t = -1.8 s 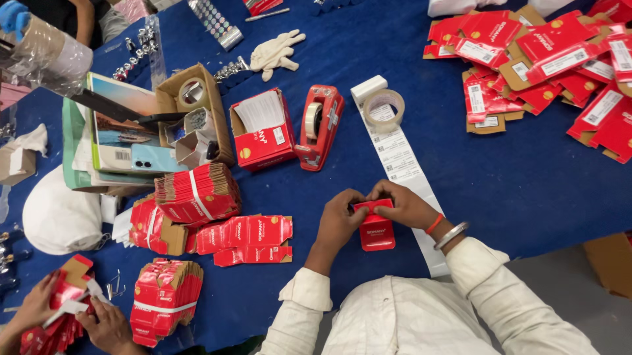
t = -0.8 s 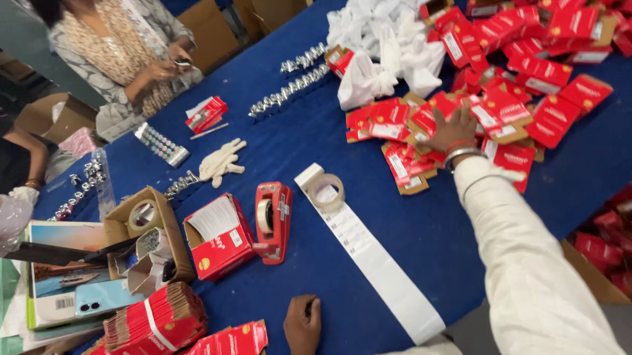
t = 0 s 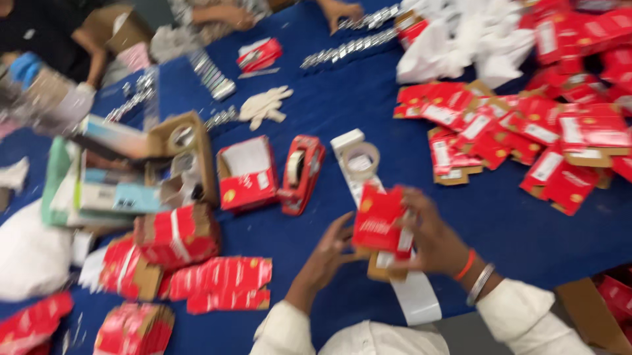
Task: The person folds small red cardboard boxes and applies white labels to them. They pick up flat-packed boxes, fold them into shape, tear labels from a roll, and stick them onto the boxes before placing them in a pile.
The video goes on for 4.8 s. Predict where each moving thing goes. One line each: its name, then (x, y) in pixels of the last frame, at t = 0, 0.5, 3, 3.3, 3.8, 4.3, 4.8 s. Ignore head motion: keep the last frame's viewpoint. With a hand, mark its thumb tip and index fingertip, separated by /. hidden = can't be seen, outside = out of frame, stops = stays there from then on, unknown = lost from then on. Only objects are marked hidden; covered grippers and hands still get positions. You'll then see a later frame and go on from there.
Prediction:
small red cardboard box: (381, 225) (350, 276) hidden (301, 279) (311, 272) stops
left hand: (337, 244)/(349, 220) (358, 267)/(352, 241) (329, 248)/(324, 229) (328, 242)/(324, 230) (312, 245)/(332, 245) (312, 251)/(331, 249) (313, 256)/(329, 253)
right hand: (391, 265)/(397, 222) (351, 300)/(376, 242) (294, 263)/(291, 242) (335, 252)/(325, 225) (346, 270)/(344, 239) (344, 256)/(350, 251) (339, 280)/(332, 244)

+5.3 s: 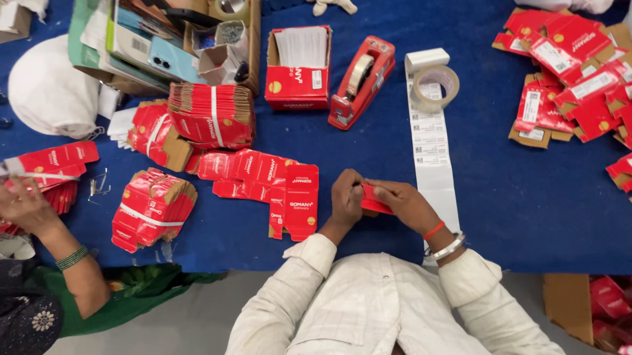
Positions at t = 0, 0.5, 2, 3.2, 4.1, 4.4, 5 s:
small red cardboard box: (375, 199) (373, 186) (398, 204) outside hidden hidden hidden
small red cardboard box: (623, 174) (623, 174) (623, 174) (623, 174) (623, 174) (623, 174) outside
left hand: (360, 187)/(362, 185) (360, 165)/(361, 171) (405, 224)/(399, 187) (361, 181)/(355, 174) (358, 181)/(355, 179) (353, 178)/(349, 175) (349, 177)/(346, 174)
right hand: (375, 189)/(367, 182) (377, 201)/(380, 183) (393, 220)/(402, 206) (625, 96)/(610, 80) (527, 77)/(585, 68) (529, 84)/(546, 75) (631, 130)/outside

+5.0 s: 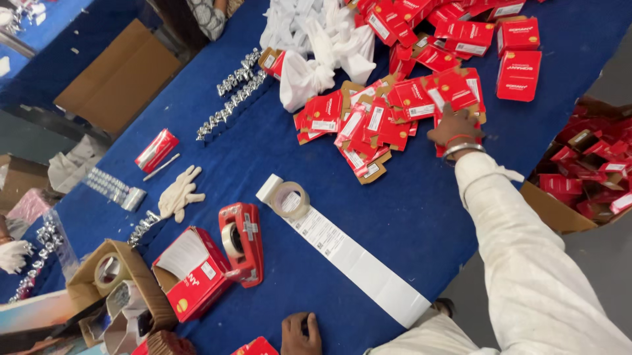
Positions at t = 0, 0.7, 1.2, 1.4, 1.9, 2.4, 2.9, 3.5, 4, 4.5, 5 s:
small red cardboard box: (456, 133) (357, 209) (337, 218) (332, 291) (318, 319) (321, 339) (325, 328) (324, 321) (322, 327) (321, 326) (325, 332)
small red cardboard box: hidden (419, 218) (379, 251) stops
left hand: (312, 317)/(308, 317) (312, 320)/(307, 320) (313, 309)/(308, 310) (318, 305)/(305, 289) (318, 307)/(298, 286) (321, 338)/(317, 310) (313, 309)/(311, 299) (305, 305)/(314, 297) (304, 306)/(313, 300) (307, 313)/(305, 308) (309, 321)/(297, 329)
right hand: (427, 138)/(448, 105) (366, 240)/(378, 208) (349, 240)/(336, 189) (361, 288)/(326, 258) (335, 314)/(323, 277) (338, 329)/(323, 275) (328, 336)/(338, 311) (325, 324)/(315, 277) (323, 325)/(314, 281) (324, 310)/(324, 296) (326, 312)/(325, 297)

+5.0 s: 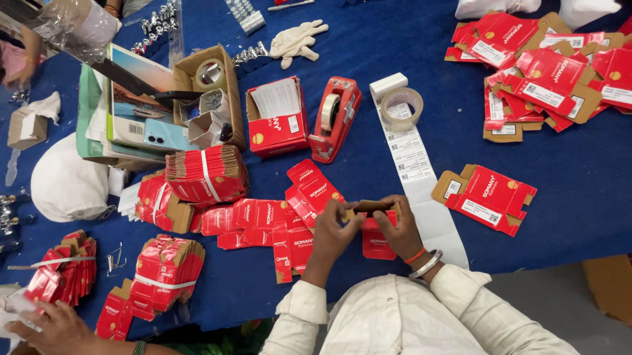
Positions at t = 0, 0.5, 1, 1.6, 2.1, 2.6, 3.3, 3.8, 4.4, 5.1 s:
small red cardboard box: (377, 229) (378, 228) (375, 225) (377, 227) (374, 231) (470, 110) hidden hidden hidden hidden
small red cardboard box: (489, 198) (489, 198) (489, 198) (489, 198) (489, 198) (489, 198) (467, 175) hidden hidden (428, 123)
left hand: (359, 212)/(344, 211) (364, 212)/(357, 210) (363, 208)/(358, 199) (363, 220)/(362, 212) (362, 216)/(357, 210) (361, 218)/(359, 213) (436, 193)/(431, 185) (542, 157)/(535, 149) (594, 131)/(585, 125) (379, 136)/(384, 127)
right hand: (376, 213)/(383, 201) (381, 209)/(381, 196) (377, 214)/(375, 193) (381, 218)/(378, 212) (368, 222)/(368, 206) (484, 130)/(482, 123) (426, 204)/(419, 162) (492, 170)/(479, 151) (605, 163)/(598, 161) outside/(627, 185)

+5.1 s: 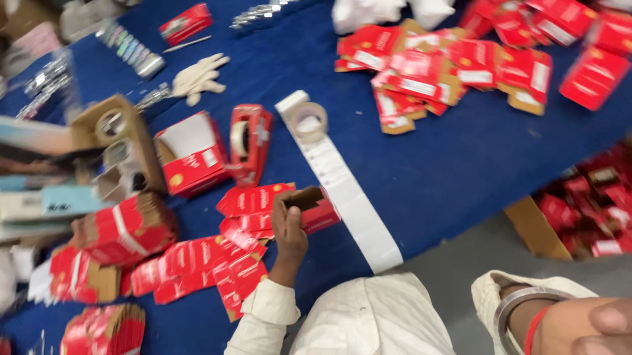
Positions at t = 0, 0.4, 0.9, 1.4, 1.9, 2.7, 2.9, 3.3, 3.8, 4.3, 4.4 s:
small red cardboard box: (308, 209) (258, 254) (255, 259) (275, 247) (277, 248) (279, 252) (283, 250) (280, 253) (351, 174) hidden hidden
small red cardboard box: (420, 77) (420, 77) (420, 77) (420, 77) (420, 77) (420, 77) (420, 77) (420, 77) (420, 77) (401, 78) (410, 77)
left hand: (293, 209)/(298, 196) (279, 243)/(280, 232) (276, 247)/(276, 237) (292, 243)/(281, 239) (290, 243)/(283, 235) (290, 250)/(290, 244) (287, 249)/(288, 246) (292, 245)/(289, 243) (269, 258)/(269, 252) (322, 276)/(320, 270) (322, 271)/(319, 268)
right hand: (434, 250)/(433, 254) (337, 223)/(339, 240) (297, 250)/(296, 234) (312, 229)/(304, 226) (306, 237)/(299, 230) (313, 244)/(305, 243) (310, 246)/(306, 239) (305, 260)/(299, 238) (379, 158)/(380, 159) (393, 110)/(395, 63) (399, 111)/(394, 59)

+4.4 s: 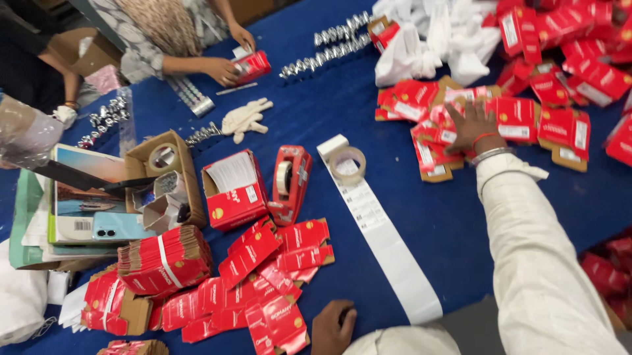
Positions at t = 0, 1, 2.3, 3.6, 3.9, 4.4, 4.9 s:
small red cardboard box: (462, 123) (346, 284) (339, 323) (347, 326) (349, 324) (348, 311) (474, 72)
left hand: (353, 311)/(350, 306) (333, 264)/(332, 249) (336, 315)/(326, 308) (339, 317)/(331, 317) (349, 341)/(335, 307) (336, 308)/(331, 297) (287, 308)/(276, 298)
right hand: (446, 155)/(448, 104) (358, 276)/(348, 254) (353, 310)/(340, 297) (356, 331)/(345, 307) (356, 345)/(348, 309) (362, 325)/(355, 296) (501, 148)/(487, 139)

